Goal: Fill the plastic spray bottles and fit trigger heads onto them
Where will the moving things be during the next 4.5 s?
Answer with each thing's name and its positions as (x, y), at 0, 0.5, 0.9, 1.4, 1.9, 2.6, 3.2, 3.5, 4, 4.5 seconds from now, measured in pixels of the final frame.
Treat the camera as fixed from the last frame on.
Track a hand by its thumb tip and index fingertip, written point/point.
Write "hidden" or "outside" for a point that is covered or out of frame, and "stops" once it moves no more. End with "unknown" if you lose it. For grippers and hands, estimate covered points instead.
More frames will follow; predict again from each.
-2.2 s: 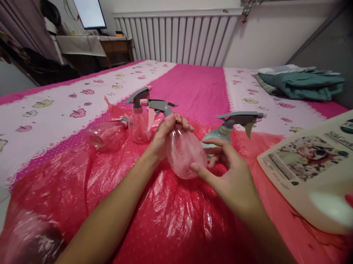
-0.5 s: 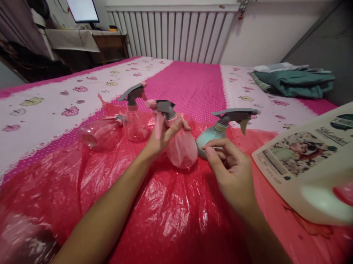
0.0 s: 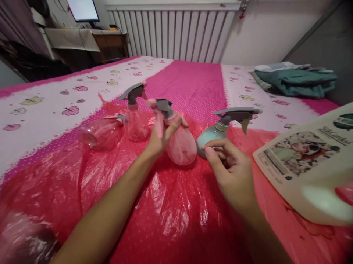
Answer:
pink spray bottle with foamy liquid: (180, 141) (181, 145) (179, 144) (179, 145) (176, 143) (177, 148) (179, 158) (180, 165) stops
left hand: (184, 116)/(182, 123) (189, 120)/(187, 127) (189, 119)/(183, 126) (177, 111)/(178, 123) (188, 119)/(181, 126) (184, 125)/(181, 128) (173, 121)/(178, 131) (173, 124)/(180, 136) (174, 122)/(178, 134) (179, 126)/(183, 137)

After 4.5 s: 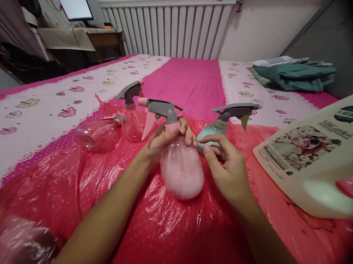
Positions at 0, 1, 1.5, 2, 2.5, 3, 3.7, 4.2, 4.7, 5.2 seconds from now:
pink spray bottle with foamy liquid: (180, 161) (184, 157) (180, 152) (181, 142) (182, 141) (189, 136) (188, 146) (187, 153) (196, 170) (218, 192)
left hand: (177, 124)/(181, 136) (190, 135)/(188, 138) (187, 128)/(185, 132) (175, 111)/(175, 120) (159, 110)/(180, 117) (183, 144)/(184, 106) unknown
right hand: (203, 147)/(199, 145) (205, 146)/(199, 149) (212, 143)/(201, 150) (198, 152)/(199, 142) (182, 169)/(197, 130) (188, 163)/(208, 131) (230, 144)/(206, 137) (217, 139)/(216, 128) (217, 146)/(203, 140) (212, 151)/(214, 162)

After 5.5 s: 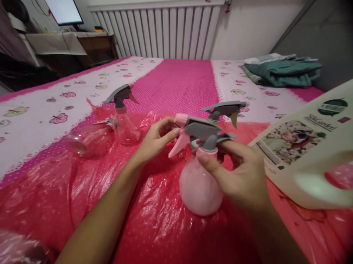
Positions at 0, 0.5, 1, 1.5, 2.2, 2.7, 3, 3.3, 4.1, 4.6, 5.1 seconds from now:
pink spray bottle with foamy liquid: (202, 177) (202, 182) (201, 183) (199, 174) (194, 173) (177, 140) (175, 136) (173, 133) (169, 130) stops
empty clear pink spray bottle with grey trigger head: (125, 123) (125, 123) (125, 123) (125, 123) (125, 123) (125, 123) (125, 123) (125, 123) (125, 123) (121, 123) (101, 116)
left hand: (183, 131)/(182, 130) (183, 131)/(183, 130) (184, 132)/(183, 132) (167, 134)/(180, 136) (187, 133)/(180, 137) (167, 116)/(163, 118) (165, 116)/(165, 115) (166, 115)/(165, 114) (146, 112)/(145, 106) (117, 115)/(90, 105) (93, 96)/(87, 95)
right hand: (193, 150)/(197, 154) (200, 147)/(203, 151) (200, 146)/(204, 153) (190, 151)/(195, 149) (193, 144)/(188, 140) (209, 141)/(200, 141) (211, 141)/(202, 141) (213, 140)/(203, 140) (212, 136)/(215, 151) (207, 138)/(204, 140) (215, 136)/(206, 136)

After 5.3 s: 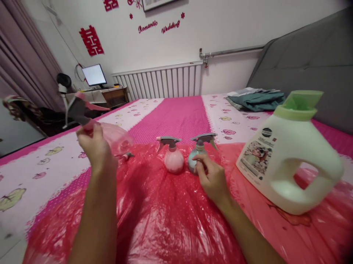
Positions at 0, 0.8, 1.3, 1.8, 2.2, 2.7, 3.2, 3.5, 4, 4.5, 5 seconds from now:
empty clear pink spray bottle with grey trigger head: (105, 133) (187, 188) (205, 195) (211, 207) (216, 217) (224, 228) (231, 230) (232, 232) (233, 234) (216, 215) (224, 219)
left hand: (97, 121)/(94, 124) (185, 181)/(183, 168) (211, 188)/(208, 177) (223, 216)/(204, 181) (229, 236)/(213, 187) outside/(230, 208) outside/(231, 205) outside/(231, 205) outside/(236, 209) (225, 219)/(215, 193) (241, 241)/(225, 199)
right hand: (198, 162)/(192, 161) (318, 103)/(286, 108) (231, 182)/(222, 172) (235, 197)/(224, 190) (238, 190)/(230, 190) (240, 192)/(231, 188) (252, 201)/(222, 182) (245, 217)/(239, 188) (274, 225)/(243, 200) (206, 233)/(229, 185) (243, 250)/(229, 193)

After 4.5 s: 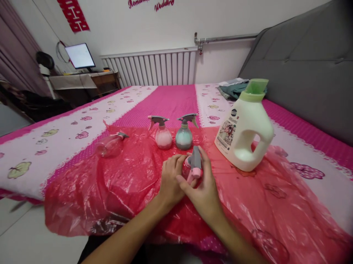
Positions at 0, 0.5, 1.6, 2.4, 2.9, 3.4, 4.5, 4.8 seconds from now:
empty clear pink spray bottle with grey trigger head: (189, 172) (193, 173) (193, 178) (192, 176) (193, 176) (193, 176) (195, 171) (195, 170)
left hand: (194, 173)/(189, 157) (202, 184)/(195, 160) (201, 189)/(198, 165) (198, 186)/(200, 170) (203, 187)/(197, 168) (201, 185)/(198, 163) (204, 178)/(195, 159) (204, 180)/(197, 159)
right hand: (177, 175)/(197, 148) (200, 182)/(194, 151) (195, 180)/(186, 153) (188, 174)/(196, 165) (197, 168)/(196, 166) (202, 158)/(192, 170) (206, 167)/(200, 152) (209, 160)/(209, 157)

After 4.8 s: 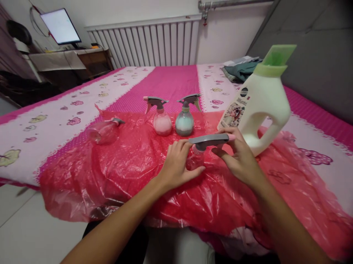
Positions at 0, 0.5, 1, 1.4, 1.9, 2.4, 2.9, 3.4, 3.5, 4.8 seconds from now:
empty clear pink spray bottle with grey trigger head: (195, 156) (193, 158) (202, 158) (200, 160) (198, 164) (197, 163) (197, 158) (200, 157) (200, 157) (198, 154)
left hand: (205, 167)/(198, 145) (203, 166)/(197, 145) (206, 171)/(202, 149) (209, 172)/(203, 147) (209, 174)/(203, 153) (207, 169)/(200, 152) (202, 164)/(197, 148) (203, 165)/(200, 148) (203, 165)/(200, 147) (204, 162)/(199, 144)
right hand: (212, 145)/(212, 142) (206, 148)/(206, 127) (194, 153)/(204, 133) (219, 157)/(189, 145) (214, 149)/(192, 144) (181, 159)/(209, 127) (192, 154)/(203, 135) (195, 160)/(205, 146) (197, 163)/(200, 136) (213, 146)/(219, 136)

